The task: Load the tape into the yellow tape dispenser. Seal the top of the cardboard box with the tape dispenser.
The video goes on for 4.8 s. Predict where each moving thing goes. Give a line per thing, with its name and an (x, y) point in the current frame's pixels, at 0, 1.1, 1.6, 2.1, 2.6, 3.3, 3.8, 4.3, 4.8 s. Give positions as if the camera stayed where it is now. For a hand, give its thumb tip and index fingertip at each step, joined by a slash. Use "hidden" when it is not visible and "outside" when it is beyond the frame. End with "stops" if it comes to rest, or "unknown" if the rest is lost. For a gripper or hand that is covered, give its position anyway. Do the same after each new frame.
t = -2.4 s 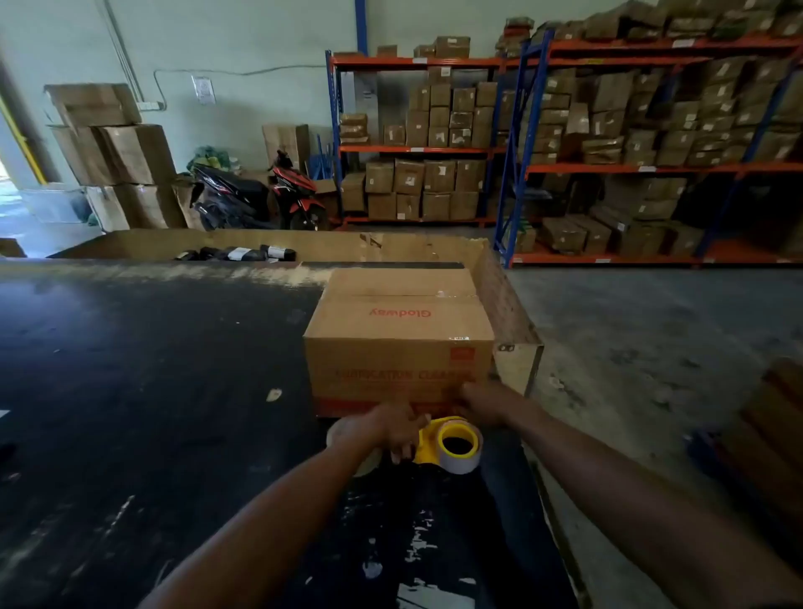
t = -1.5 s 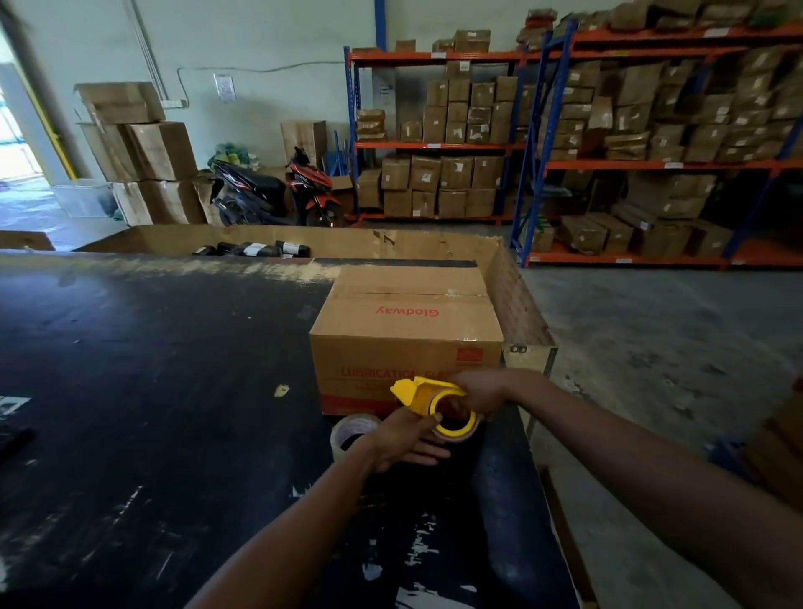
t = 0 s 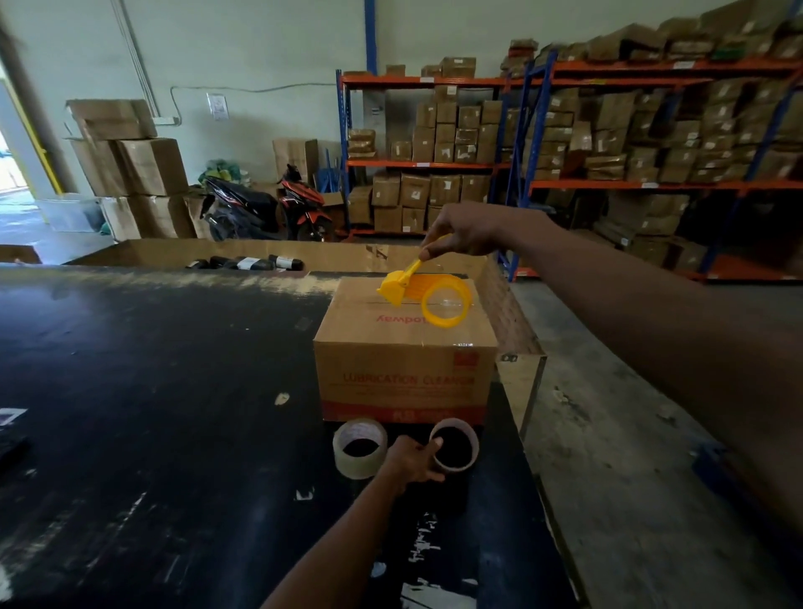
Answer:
yellow tape dispenser: (424, 294) (411, 298) (406, 307) (403, 306) (393, 296) (409, 291) (428, 303) (445, 308) (458, 315)
clear tape roll: (360, 448) (369, 445) (362, 443) (416, 358) (414, 318) (429, 309) (450, 322) (465, 329) (477, 338)
left hand: (444, 440)/(437, 452) (377, 430)/(364, 431) (386, 456)/(355, 431) (438, 388)/(384, 338) (443, 339)/(383, 299) (451, 335)/(393, 292) (413, 333)/(426, 320) (435, 321)/(441, 325) (438, 326)/(448, 324)
right hand: (421, 255)/(422, 255) (409, 259)/(410, 257) (401, 269)/(404, 269) (402, 271)/(408, 271) (408, 257)/(411, 262) (418, 290)/(416, 263) (439, 310)/(425, 267) (455, 314)/(443, 275) (463, 325)/(447, 278)

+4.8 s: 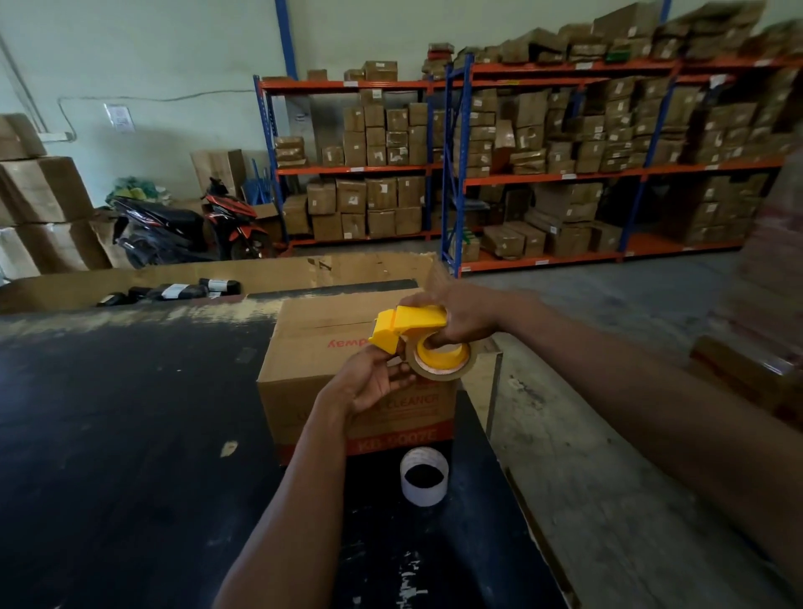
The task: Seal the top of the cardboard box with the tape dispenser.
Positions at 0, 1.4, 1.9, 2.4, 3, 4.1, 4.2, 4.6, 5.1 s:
yellow tape dispenser: (418, 333) (413, 328) (410, 328) (409, 328) (413, 324) (425, 340) (425, 342) (426, 345) (430, 355)
clear tape roll: (440, 354) (434, 363) (431, 349) (430, 340) (430, 336) (443, 360) (444, 362) (444, 365) (450, 374)
left hand: (397, 347)/(409, 342) (401, 290)/(404, 296) (403, 298)/(404, 303) (405, 305)/(400, 302) (402, 326)/(411, 311) (412, 329)/(419, 311) (412, 330)/(419, 311) (415, 337)/(422, 318) (421, 347)/(424, 319)
right hand: (425, 343)/(401, 295) (402, 328)/(427, 324) (400, 321)/(425, 318) (401, 318)/(425, 309) (397, 316)/(427, 307) (411, 336)/(446, 323) (411, 338)/(445, 330) (409, 339)/(448, 331) (413, 348)/(447, 338)

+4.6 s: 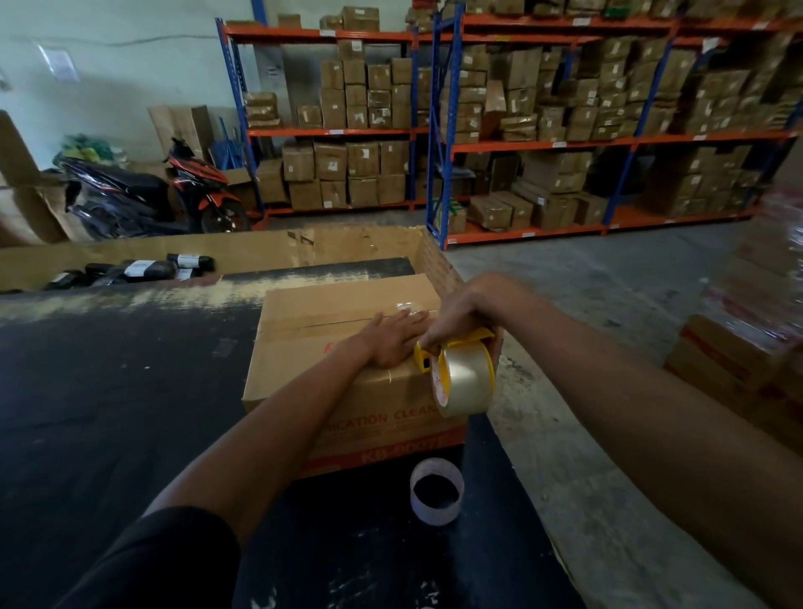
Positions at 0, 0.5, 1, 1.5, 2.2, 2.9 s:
yellow tape dispenser: (440, 354) (445, 368) (453, 394) (423, 439) (371, 480) (321, 502)
clear tape roll: (462, 378) (470, 391) (480, 417) (452, 455) (396, 492) (345, 519)
left hand: (421, 339)/(428, 315) (428, 351)/(430, 316) (436, 347)/(433, 318) (437, 347)/(434, 320) (322, 346)/(313, 330) (316, 347)/(308, 328)
right hand: (422, 350)/(464, 335) (428, 362)/(464, 345) (441, 380)/(473, 374) (430, 427)/(433, 429) (385, 474)/(374, 470) (318, 497)/(324, 486)

